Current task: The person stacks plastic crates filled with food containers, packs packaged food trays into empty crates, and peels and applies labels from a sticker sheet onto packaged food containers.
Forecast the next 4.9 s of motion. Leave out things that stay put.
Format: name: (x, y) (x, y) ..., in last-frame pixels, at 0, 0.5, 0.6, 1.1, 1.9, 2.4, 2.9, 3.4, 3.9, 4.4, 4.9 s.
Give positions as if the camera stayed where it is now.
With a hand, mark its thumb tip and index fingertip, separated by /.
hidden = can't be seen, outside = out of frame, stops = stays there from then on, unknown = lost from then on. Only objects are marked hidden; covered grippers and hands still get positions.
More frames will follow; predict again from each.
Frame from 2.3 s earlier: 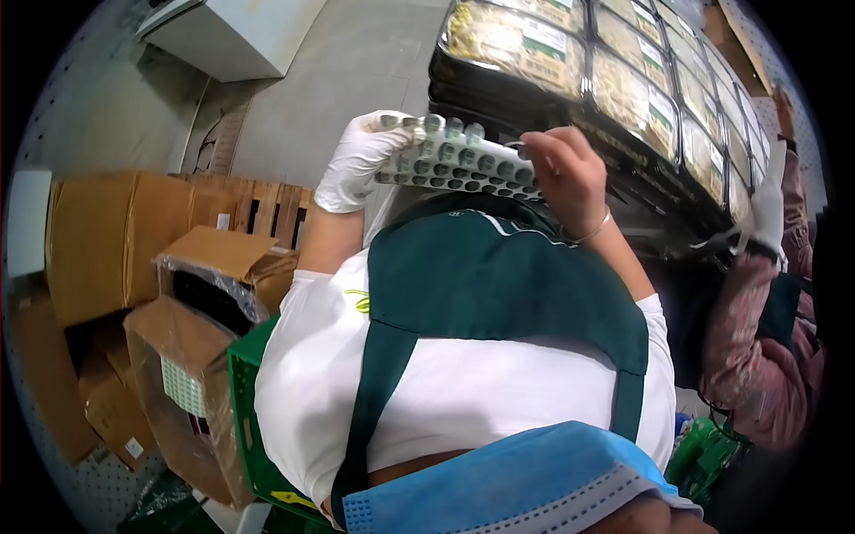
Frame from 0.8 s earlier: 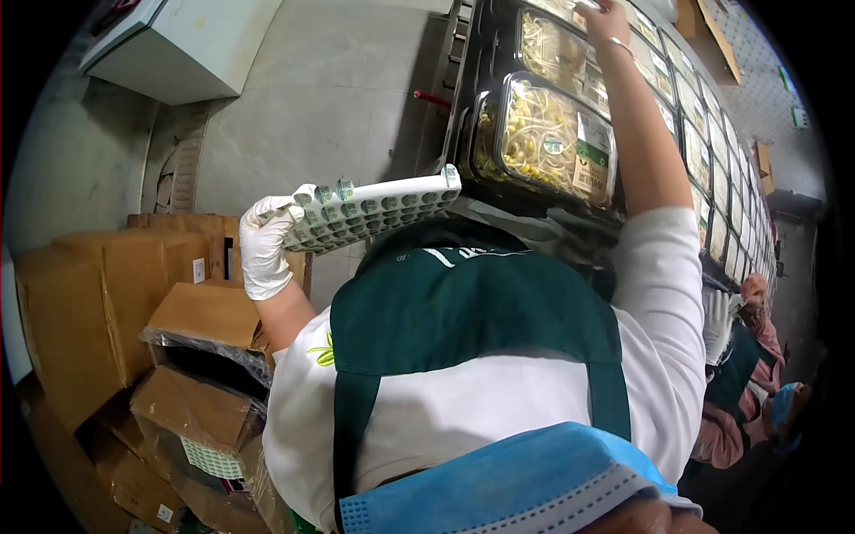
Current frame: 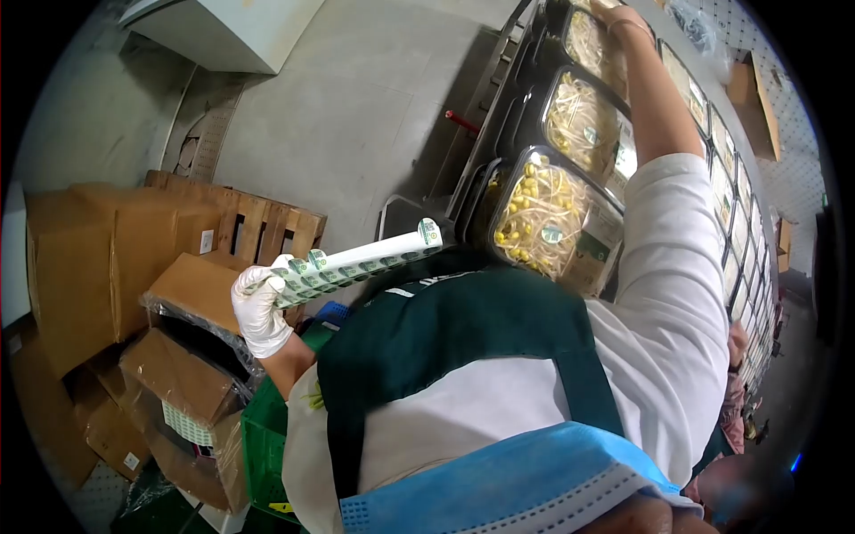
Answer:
sheet of round green stickers: (354, 267) (394, 279) (397, 284) (459, 304) (520, 384) (516, 366) (499, 382) (491, 379) (484, 345) (489, 364) (513, 362)
left hand: (279, 279)/(272, 272) (305, 257)/(309, 244) (313, 254)/(317, 239) (390, 259)/(395, 251) (520, 365)/(530, 352) (517, 349)/(530, 336) (469, 350)/(483, 336) (439, 360)/(446, 350) (426, 337)/(426, 328) (436, 377)/(435, 368) (468, 374)/(465, 367)
right hand: outside/(611, 1) (623, 99)/(629, 71) (579, 215)/(580, 182) (664, 299)/(664, 296) (550, 368)/(555, 370) (553, 356)/(549, 357) (656, 259)/(703, 237) (681, 203)/(713, 191) (677, 142)/(706, 138) (695, 132)/(706, 137) (706, 161)/(712, 166)

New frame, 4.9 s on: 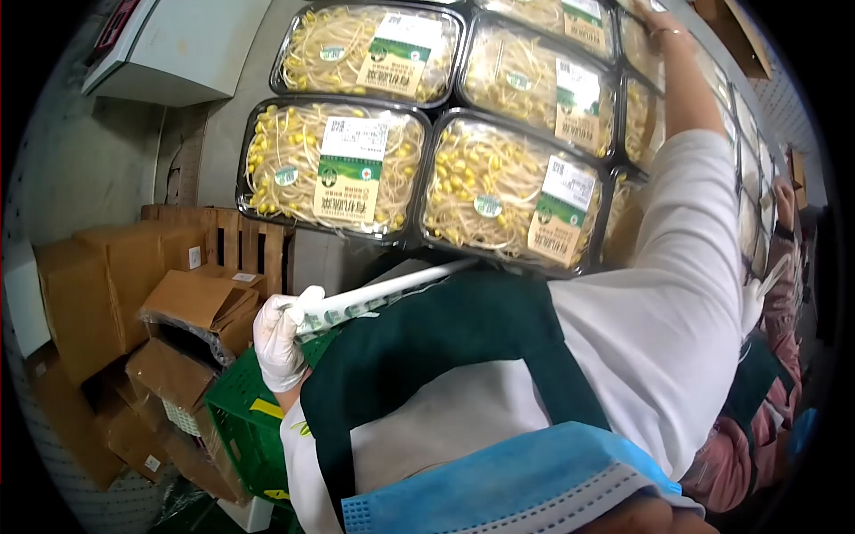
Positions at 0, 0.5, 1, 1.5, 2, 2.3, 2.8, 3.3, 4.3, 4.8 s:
sheet of round green stickers: (374, 296) (412, 358) (401, 401) (539, 370) (564, 343) (525, 349) (477, 380) (473, 396) (502, 374) (478, 322)
left hand: (290, 308)/(303, 305) (344, 333)/(354, 324) (375, 386)/(388, 370) (503, 354)/(503, 358) (521, 342)/(530, 329) (451, 341)/(454, 329) (421, 377)/(411, 358) (406, 393)/(395, 388) (450, 347)/(446, 340) (414, 316)/(410, 314)
right hand: (642, 9)/(656, 17) (549, 239)/(568, 195) (470, 359)/(477, 322) (670, 119)/(678, 101) (654, 60)/(671, 63) (697, 260)/(707, 231) (569, 366)/(580, 340) (562, 375)/(569, 356) (576, 358)/(567, 363) (664, 168)/(692, 126)

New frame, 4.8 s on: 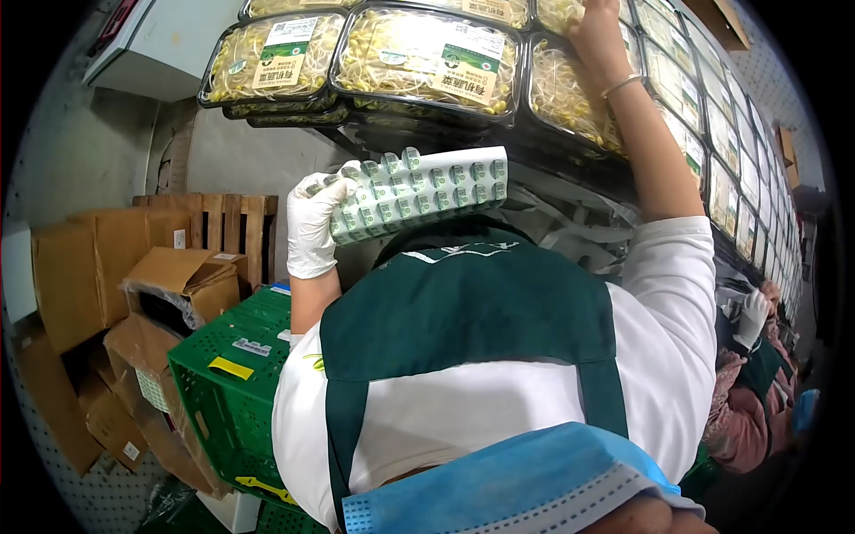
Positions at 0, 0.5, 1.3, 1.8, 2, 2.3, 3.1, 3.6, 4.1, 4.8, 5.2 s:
sheet of round green stickers: (417, 194) (414, 205) (469, 218) (601, 201) (602, 200) (594, 203) (578, 202) (563, 183) (543, 196) (539, 208) (562, 209)
left hand: (344, 184)/(340, 182) (346, 190)/(342, 188) (397, 193)/(392, 190) (551, 171)/(547, 164) (555, 175)/(553, 168) (547, 170)/(551, 151) (527, 156)/(530, 147) (493, 167)/(487, 166) (484, 204)/(470, 206) (488, 216)/(477, 223) (516, 212)/(503, 220)
right hand: (580, 21)/outside (589, 95)/(626, 55) (673, 142)/(689, 130) (684, 90)/(685, 93) (672, 85)/(681, 94) (684, 98)/(686, 82) (629, 151)/(625, 143) (660, 23)/(672, 6) outside (699, 39)/(710, 35) (721, 83)/(720, 87)

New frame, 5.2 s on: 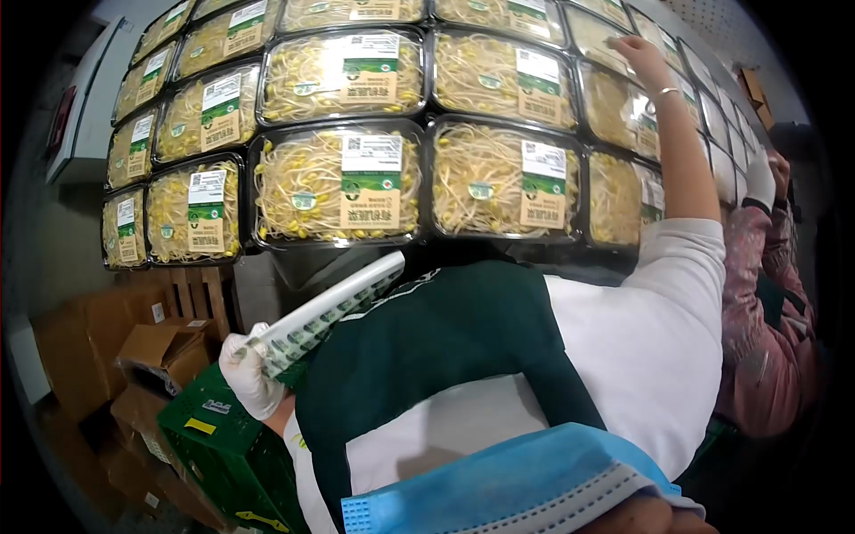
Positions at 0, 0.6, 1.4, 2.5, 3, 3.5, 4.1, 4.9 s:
sheet of round green stickers: (327, 314) (406, 341) (474, 398) (507, 376) (464, 391) (473, 408) (589, 321) (563, 316)
left hand: (256, 345)/(252, 350) (343, 344)/(343, 340) (441, 396)/(444, 391) (463, 376)/(466, 365) (410, 395)/(403, 375) (417, 404)/(412, 398) (554, 311)/(548, 301) (517, 312)/(515, 305)
right hand: (608, 36)/(613, 42) (608, 53)/(607, 45) (627, 159)/(633, 141) (636, 209)/(646, 206) (539, 366)/(545, 348) (546, 377)/(556, 367) (676, 316)/(680, 311) (691, 171)/(706, 153)

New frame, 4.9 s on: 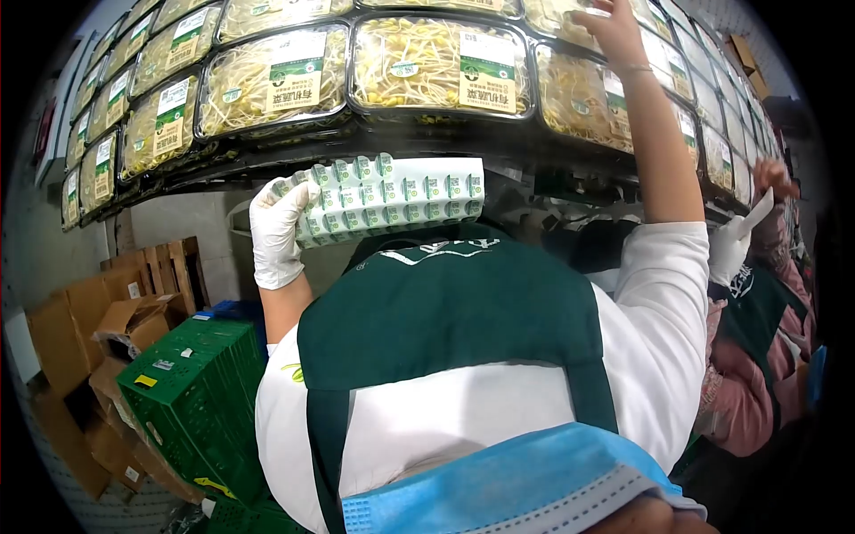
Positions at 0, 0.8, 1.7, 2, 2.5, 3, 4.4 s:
sheet of round green stickers: (390, 198) (376, 206) (394, 213) (441, 287) (479, 336) (566, 234) (568, 209)
left hand: (307, 187)/(307, 181) (289, 216)/(286, 219) (323, 249)/(312, 232) (377, 289)/(380, 275) (434, 317)/(439, 303) (513, 204)/(511, 204) (505, 200)/(505, 198)
right hand: (579, 17)/outside outside outside (483, 239)/(454, 209) (492, 310)/(480, 310) (717, 154)/(743, 127) (662, 9)/(671, 6)

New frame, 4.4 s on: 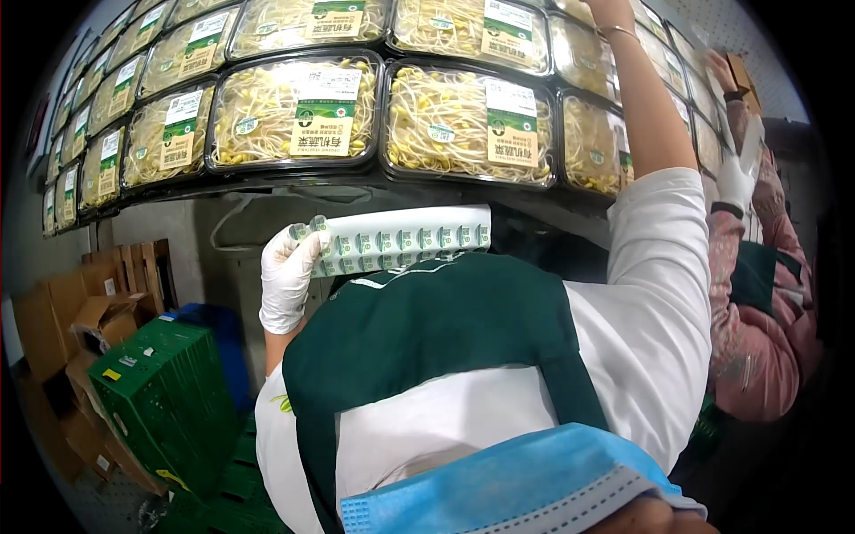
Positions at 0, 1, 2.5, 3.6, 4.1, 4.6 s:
sheet of round green stickers: (398, 240) (391, 244) (512, 283) (461, 218) (450, 257) (429, 284)
left hand: (319, 237)/(324, 234) (322, 276)/(323, 283) (478, 277)/(484, 258) (389, 217)/(380, 201) (376, 252)/(359, 236) (359, 273)/(353, 270)
right hand: outside outside (634, 125)/(646, 113) (588, 160)/(591, 135) (518, 208)/(521, 204) (482, 232)/(467, 226)

